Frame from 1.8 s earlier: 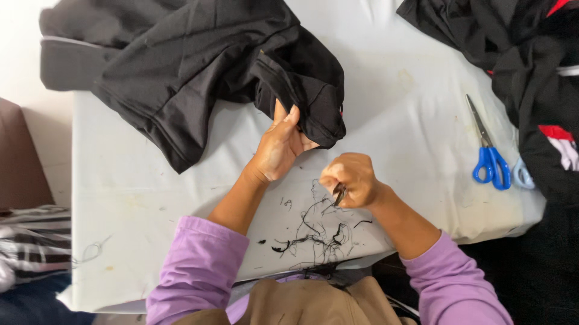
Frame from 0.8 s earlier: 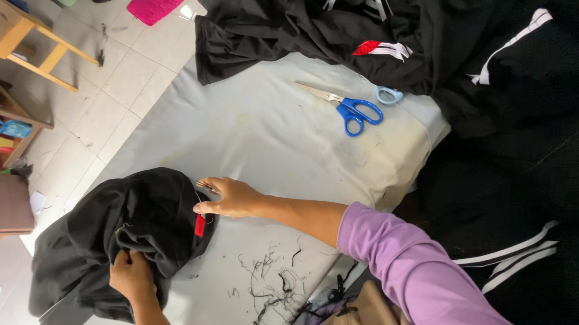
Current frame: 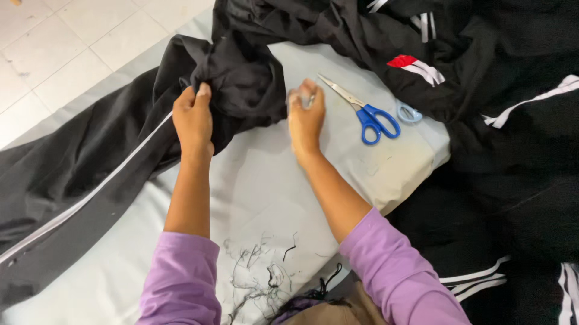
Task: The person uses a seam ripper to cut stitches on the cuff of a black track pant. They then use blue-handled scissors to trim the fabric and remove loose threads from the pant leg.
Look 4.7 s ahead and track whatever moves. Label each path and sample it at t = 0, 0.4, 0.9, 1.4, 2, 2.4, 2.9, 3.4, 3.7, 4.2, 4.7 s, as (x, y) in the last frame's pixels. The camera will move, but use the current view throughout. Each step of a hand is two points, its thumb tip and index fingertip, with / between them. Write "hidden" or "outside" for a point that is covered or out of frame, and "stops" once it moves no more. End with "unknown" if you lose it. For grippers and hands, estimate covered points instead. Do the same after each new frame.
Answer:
black track pants with white side stripe: (145, 144) (129, 151) (127, 131) (126, 146) (130, 159) (140, 154) (144, 159) (164, 152) (159, 148) (149, 156) (136, 162)
small metal thread snips (seam ripper): (303, 97) (271, 103) (312, 90) (282, 107) (283, 110) (284, 113) (302, 129) stops
blue-handled scissors: (363, 110) (363, 110) (363, 110) (363, 110) (363, 110) (363, 110) (363, 110) (399, 142) (392, 175) (351, 195) (354, 195)
left hand: (202, 91)/(207, 90) (197, 115)/(206, 100) (238, 93)/(244, 78) (271, 172)/(276, 162) (258, 192)/(261, 181) (268, 146)/(276, 143) (261, 154)/(268, 135) (293, 164)/(296, 151) (283, 158)/(289, 150) (289, 169)/(297, 152) (282, 180)/(287, 172)
right hand: (295, 94)/(307, 82) (262, 109)/(263, 99) (301, 81)/(297, 76) (277, 106)/(271, 91) (266, 91)/(263, 89) (272, 102)/(274, 108) (318, 112)/(323, 94) (406, 168)/(416, 161) (394, 215)/(392, 204) (340, 229)/(361, 210) (340, 228)/(362, 210)

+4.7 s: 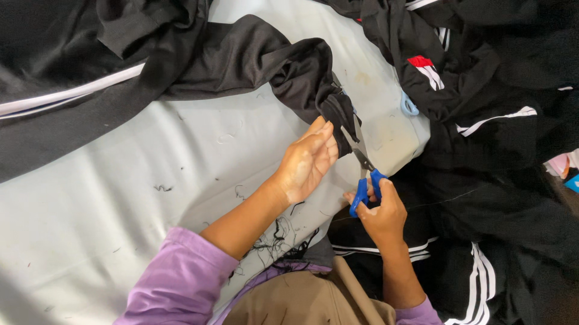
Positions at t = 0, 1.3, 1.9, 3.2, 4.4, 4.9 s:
black track pants with white side stripe: (163, 68) (157, 68) (141, 67) (134, 77) (110, 73) (97, 73)
blue-handled scissors: (366, 166) (374, 172) (378, 88) (391, 78) stops
left hand: (326, 133)/(333, 126) (323, 137)/(317, 123) (269, 100)/(276, 98) (270, 115)/(277, 99) (220, 78)/(290, 79) (158, 106)/(237, 76)
right hand: (345, 195)/(370, 181) (357, 193)/(365, 187) (379, 108)/(386, 100) (340, 104)/(315, 102) (319, 123)/(295, 130) (255, 125)/(241, 126)

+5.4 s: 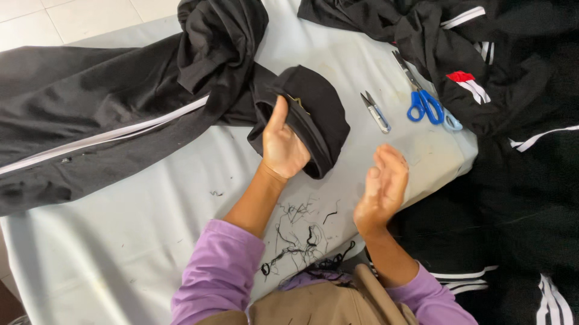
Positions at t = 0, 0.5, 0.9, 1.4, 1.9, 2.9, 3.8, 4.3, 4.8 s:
black track pants with white side stripe: (181, 104) (193, 103) (200, 101) (198, 95) (181, 96) (194, 88) (158, 103) (158, 107) (165, 110)
blue-handled scissors: (418, 92) (417, 91) (420, 90) (417, 104) (419, 117) (420, 114) (415, 123) stops
left hand: (278, 95)/(314, 98) (319, 120)/(337, 122) (329, 156)/(317, 171) (284, 117)/(316, 119) (280, 116)/(308, 113) (305, 151)/(308, 148) (296, 121)/(300, 112) (293, 122)/(298, 114) (294, 130)/(293, 121)
right hand: (372, 171)/(385, 152) (414, 113)/(427, 102) (436, 111)/(449, 113) (425, 129)/(435, 125) (411, 137)/(425, 145) (410, 135)/(428, 139) (317, 137)/(317, 139) (329, 174)/(330, 172) (311, 175)/(313, 183)

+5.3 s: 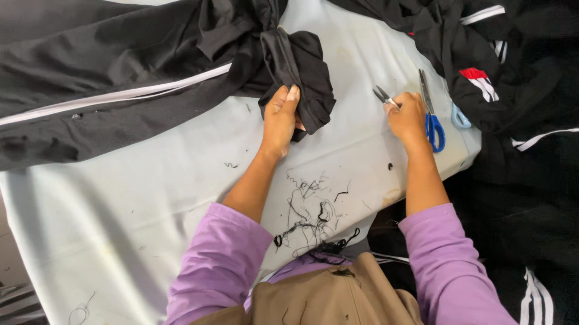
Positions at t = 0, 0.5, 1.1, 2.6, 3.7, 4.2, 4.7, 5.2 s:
black track pants with white side stripe: (181, 72) (176, 75) (190, 72) (220, 68) (232, 63) (218, 73) (230, 77) (239, 71)
small metal thread snips (seam ripper): (387, 99) (339, 135) (336, 127) (373, 136) (413, 94) stops
blue-handled scissors: (430, 115) (430, 115) (430, 115) (430, 115) (457, 150) (411, 192) (391, 206) (387, 203)
left hand: (294, 90)/(300, 100) (291, 88)/(296, 94) (303, 91)/(308, 96) (335, 111)/(328, 113) (344, 123)/(340, 136) (341, 150)/(350, 149) (362, 159)/(367, 145) (367, 158)/(369, 139)
right hand: (387, 106)/(393, 105) (327, 138)/(333, 130) (329, 130)/(335, 132) (359, 138)/(364, 139) (459, 174)/(459, 172) (400, 227)/(392, 213) (383, 230)/(401, 218) (382, 227)/(398, 220)

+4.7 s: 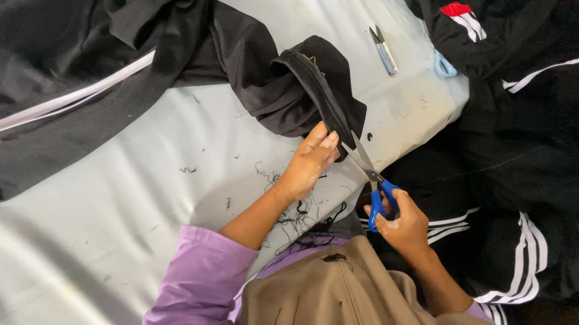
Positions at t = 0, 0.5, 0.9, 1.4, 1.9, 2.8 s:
blue-handled scissors: (375, 179) (372, 175) (369, 168) (368, 170) (367, 162) (365, 161)
left hand: (334, 137)/(338, 120) (337, 138)/(339, 114) (336, 139)/(340, 118) (335, 141)/(333, 111) (336, 135)/(329, 101) (331, 126)/(319, 91)
right hand: (367, 206)/(385, 192) (368, 202)/(383, 193) (360, 195)/(380, 187) (356, 196)/(375, 186) (366, 191)/(382, 185) (363, 190)/(381, 184)

